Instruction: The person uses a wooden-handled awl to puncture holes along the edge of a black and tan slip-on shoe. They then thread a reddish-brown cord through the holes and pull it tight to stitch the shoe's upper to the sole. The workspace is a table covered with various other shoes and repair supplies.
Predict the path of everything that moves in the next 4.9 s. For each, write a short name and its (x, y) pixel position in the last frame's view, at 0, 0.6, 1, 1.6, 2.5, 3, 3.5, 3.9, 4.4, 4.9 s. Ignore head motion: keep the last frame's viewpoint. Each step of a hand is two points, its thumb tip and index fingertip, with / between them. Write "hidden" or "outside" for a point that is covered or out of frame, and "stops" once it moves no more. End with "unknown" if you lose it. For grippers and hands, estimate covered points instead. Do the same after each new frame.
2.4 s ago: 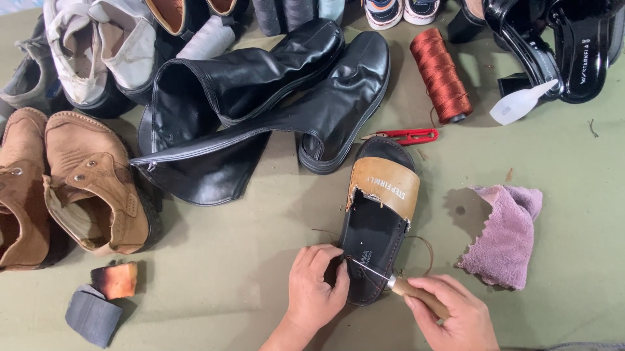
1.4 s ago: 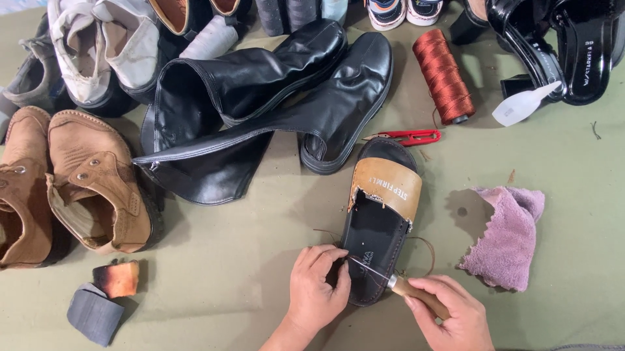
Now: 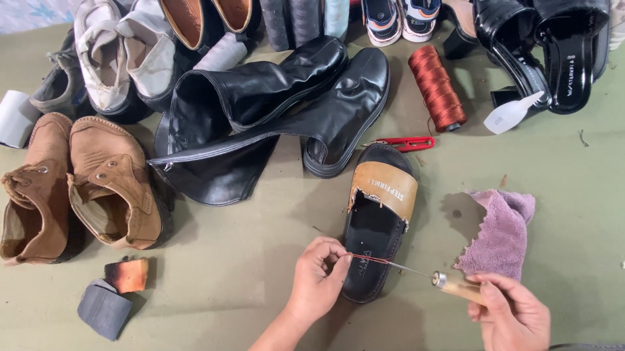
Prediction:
wooden-handled awl: (448, 284) (457, 279) (467, 254) (484, 249) stops
reddish-brown cord strand: (371, 258) (373, 247) (371, 222) (354, 250) (355, 250) (351, 242) (350, 239) (349, 240) (356, 252) (352, 250)
left hand: (348, 256)/(346, 263) (348, 258)/(352, 259) (346, 251)/(349, 256) (374, 284)/(378, 292) (343, 240)/(343, 247) (324, 217)/(326, 228) (333, 202)/(323, 215) (334, 204)/(329, 219) (343, 209)/(341, 221) (336, 203)/(327, 215)
right hand: (486, 288)/(477, 280) (495, 295)/(492, 283) (484, 261)/(491, 253) (415, 293)/(411, 275) (376, 242)/(361, 248) (366, 223)/(356, 240) (360, 219)/(354, 237) (361, 218)/(356, 235) (353, 250)/(368, 248) (349, 247)/(362, 252)

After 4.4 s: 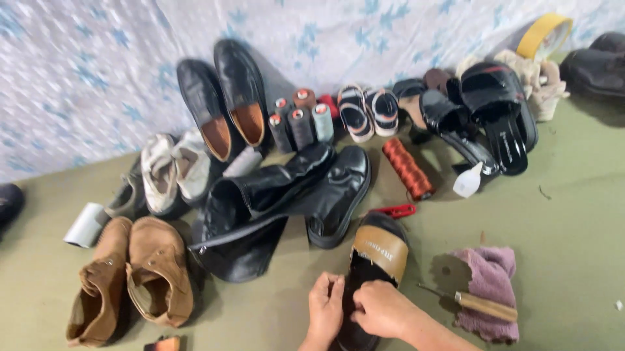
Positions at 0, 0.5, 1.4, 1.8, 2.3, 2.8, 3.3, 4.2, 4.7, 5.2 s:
black and tan slide sandal: (372, 281) (372, 281) (372, 281) (372, 281) (372, 281) (372, 285) (373, 302) stops
wooden-handled awl: (471, 302) (471, 302) (471, 302) (471, 302) (471, 302) (466, 319) outside (388, 350) outside (372, 347)
left hand: (340, 279)/(340, 290) (337, 276)/(330, 288) (324, 279)/(329, 289) (310, 271)/(311, 282) (287, 285)/(291, 290) (338, 336)/(328, 324) (338, 340)/(334, 331) stops
right hand: (352, 317)/(365, 315) (344, 312)/(356, 317) (354, 307)/(354, 306) (409, 306)/(410, 302) (414, 318)/(418, 303) (477, 333)/(472, 319) outside/(405, 349) outside/(383, 335) outside/(376, 342) outside/(363, 341)

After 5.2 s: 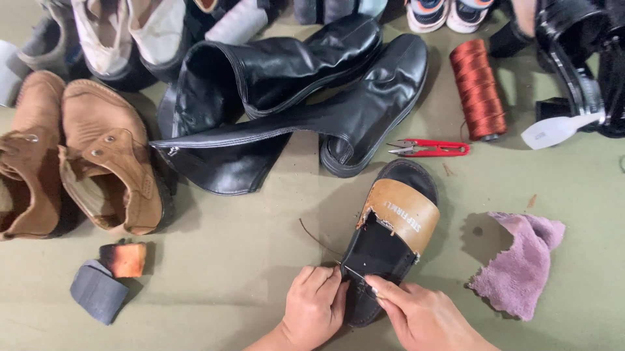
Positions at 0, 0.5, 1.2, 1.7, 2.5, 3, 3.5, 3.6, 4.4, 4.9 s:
black and tan slide sandal: (388, 243) (386, 248) (385, 247) (385, 247) (399, 246) (428, 271) (397, 235) (398, 236) stops
wooden-handled awl: (382, 292) (393, 324) (393, 309) (400, 316) (392, 310) (413, 315) (378, 281) (381, 284) (381, 297) (377, 293)
reddish-brown cord strand: (348, 270) (342, 280) (350, 275) (350, 273) (356, 269) (350, 252) (350, 252) (350, 252) (350, 252) (358, 266)
left hand: (344, 280)/(342, 270) (334, 283)/(343, 282) (346, 262)/(339, 271) (335, 254)/(338, 258) (346, 277)/(336, 254) (359, 273)/(355, 271) (330, 229)/(333, 217) (330, 228)/(331, 216) (333, 231)/(332, 219) (334, 231)/(332, 220)
right hand: (386, 303)/(368, 279) (391, 308)/(375, 284) (389, 302)/(378, 280) (395, 305)/(382, 284) (389, 304)/(375, 289) (411, 317)/(406, 289) (364, 270)/(361, 256) (367, 272)/(355, 241) (369, 282)/(360, 246) (368, 286)/(362, 249)

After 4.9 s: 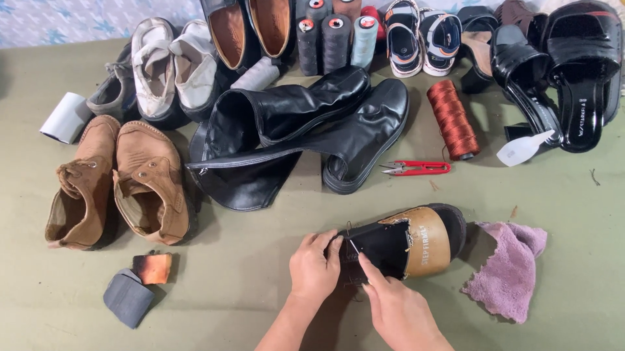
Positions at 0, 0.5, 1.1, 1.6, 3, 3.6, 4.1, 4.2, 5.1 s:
black and tan slide sandal: (397, 245) (380, 229) (382, 248) stops
wooden-handled awl: (371, 282) (402, 307) (409, 307) (413, 308) (389, 305) (387, 302) (398, 305) (395, 306) (388, 300)
left hand: (336, 241)/(334, 232) (327, 233)/(326, 225) (339, 274)/(339, 263) (339, 267)/(340, 260) (341, 267)/(340, 263) stops
right hand: (369, 291)/(362, 258) (401, 312)/(391, 275) (391, 319)/(396, 298) (390, 316)/(397, 306) (387, 314)/(381, 287) (383, 311)/(378, 283) (396, 314)/(390, 285) (394, 316)/(388, 286) (385, 308)/(379, 283)

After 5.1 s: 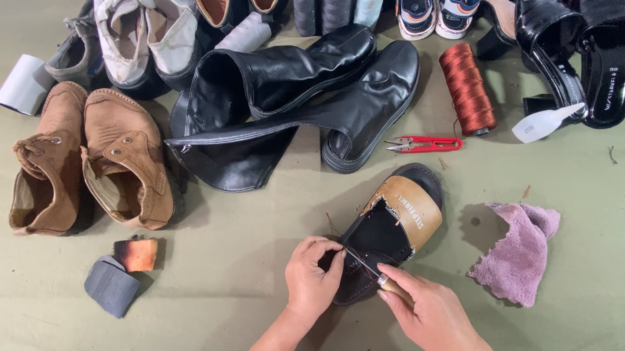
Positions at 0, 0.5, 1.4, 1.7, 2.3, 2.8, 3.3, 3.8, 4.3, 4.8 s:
right hand: (387, 294)/(380, 267) (386, 293)/(380, 267) (389, 295)/(382, 267) (389, 295)/(383, 268) (388, 296)/(383, 270) (387, 298)/(382, 272) (388, 293)/(382, 266) (388, 293)/(382, 265) (401, 297)/(392, 271) (387, 289)/(379, 264)

